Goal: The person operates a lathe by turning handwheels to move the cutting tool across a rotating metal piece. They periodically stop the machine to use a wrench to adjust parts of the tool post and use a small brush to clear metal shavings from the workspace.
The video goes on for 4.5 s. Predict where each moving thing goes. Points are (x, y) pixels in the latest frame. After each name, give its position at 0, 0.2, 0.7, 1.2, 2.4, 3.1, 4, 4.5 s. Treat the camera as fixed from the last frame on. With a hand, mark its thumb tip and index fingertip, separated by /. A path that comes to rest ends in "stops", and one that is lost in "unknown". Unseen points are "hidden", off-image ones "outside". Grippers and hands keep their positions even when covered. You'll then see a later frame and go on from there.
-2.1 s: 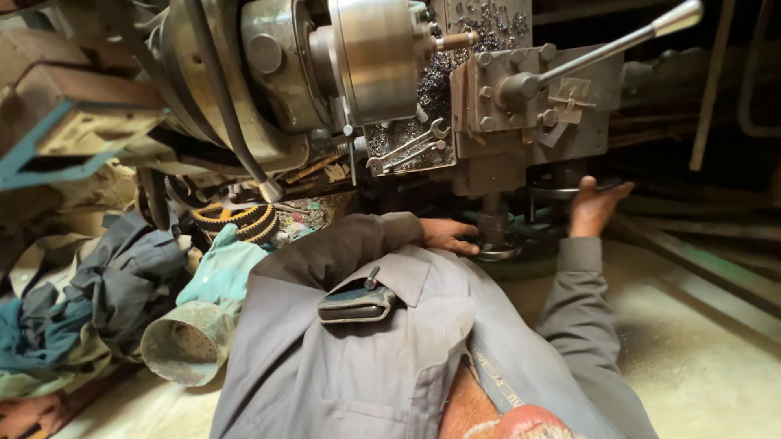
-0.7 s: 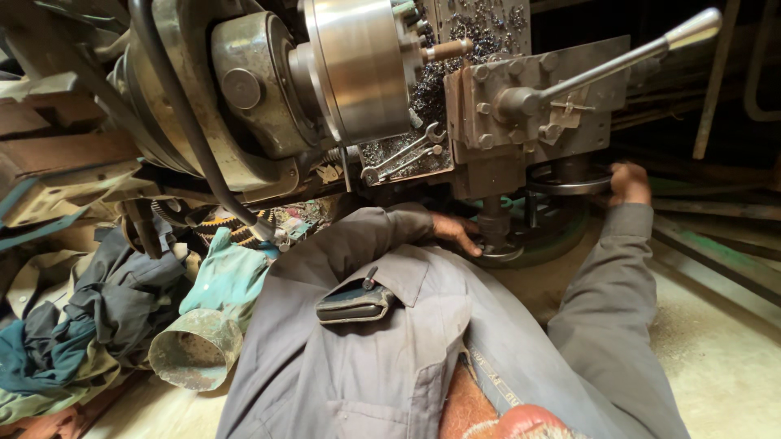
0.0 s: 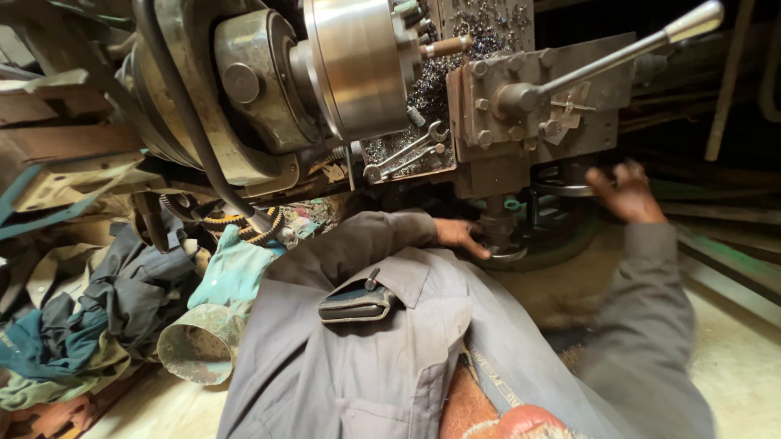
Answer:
right hand: (589, 173)/(616, 160) (562, 199)/(580, 185) (543, 195)/(565, 192) (548, 196)/(571, 186) (622, 161)/(608, 163) (544, 194)/(567, 193) (607, 168)/(633, 158) (615, 169)/(613, 162)

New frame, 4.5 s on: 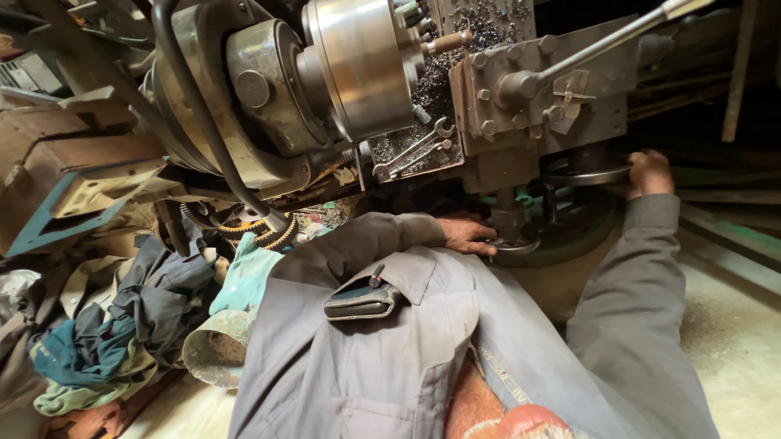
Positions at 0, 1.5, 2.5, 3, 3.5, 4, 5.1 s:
right hand: (631, 156)/(628, 150) (555, 182)/(578, 179) (564, 176)/(622, 154) (619, 154)/(645, 140) (632, 154)/(626, 152) (633, 153)/(624, 151) (552, 185)/(577, 185)

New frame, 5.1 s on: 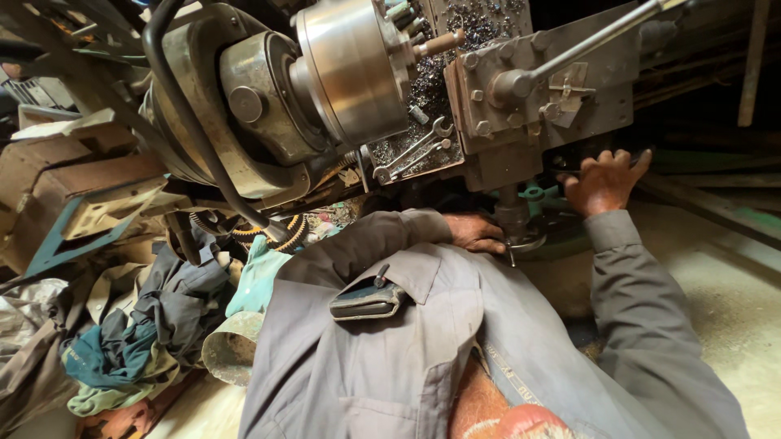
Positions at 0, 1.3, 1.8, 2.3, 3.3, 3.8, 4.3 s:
left hand: (502, 251)/(503, 246) (509, 252)/(505, 247) (501, 249)/(502, 242) (498, 248)/(499, 227) stops
right hand: (561, 176)/(588, 176) (609, 161)/(655, 138) (643, 147)/(653, 133) (644, 138)/(635, 134) (569, 181)/(591, 177) (555, 177)/(584, 176) (627, 149)/(661, 135)

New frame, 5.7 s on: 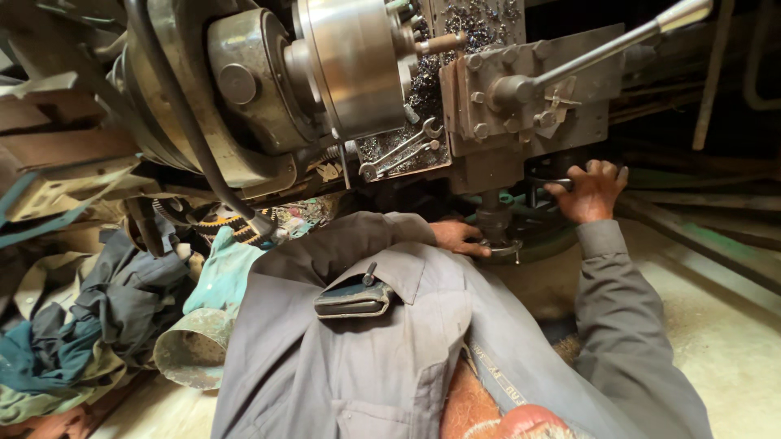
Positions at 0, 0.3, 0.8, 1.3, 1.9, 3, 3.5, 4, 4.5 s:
right hand: (547, 188)/(570, 182) (543, 186)/(566, 186) (537, 186)/(561, 183) (536, 190)/(556, 184) (539, 187)/(557, 187) (594, 169)/(632, 152) (612, 161)/(626, 152) (619, 159)/(614, 159) (600, 157)/(624, 155)

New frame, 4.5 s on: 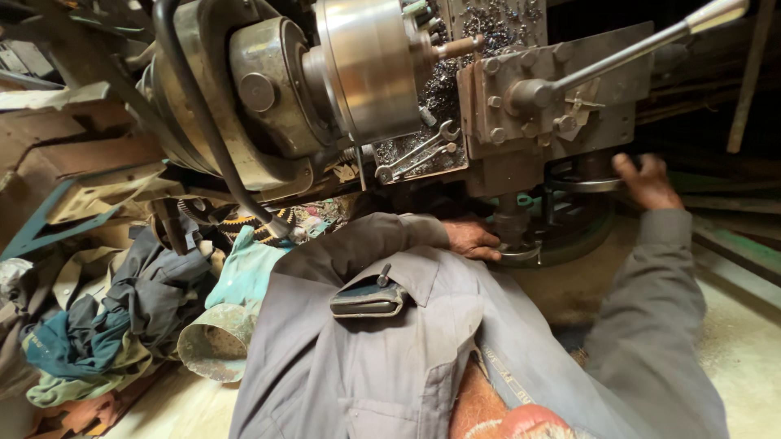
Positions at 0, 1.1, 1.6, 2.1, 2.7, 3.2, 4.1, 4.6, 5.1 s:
right hand: (619, 157)/(645, 155) (554, 185)/(582, 186) (616, 175)/(651, 162) (630, 166)/(645, 154) (635, 162)/(629, 160) (640, 162)/(627, 162) (559, 195)/(584, 194) (553, 193)/(576, 195) (559, 192)/(576, 199)

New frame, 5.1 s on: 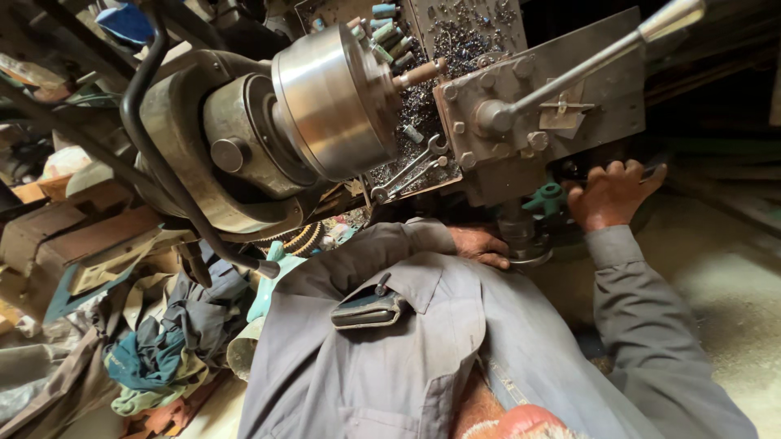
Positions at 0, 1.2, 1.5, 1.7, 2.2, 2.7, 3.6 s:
right hand: (574, 187)/(593, 193) (662, 151)/(665, 148) (663, 145)/(652, 143) (661, 164)/(651, 155) (670, 144)/(654, 145) (595, 191)/(620, 179) (578, 189)/(606, 185)

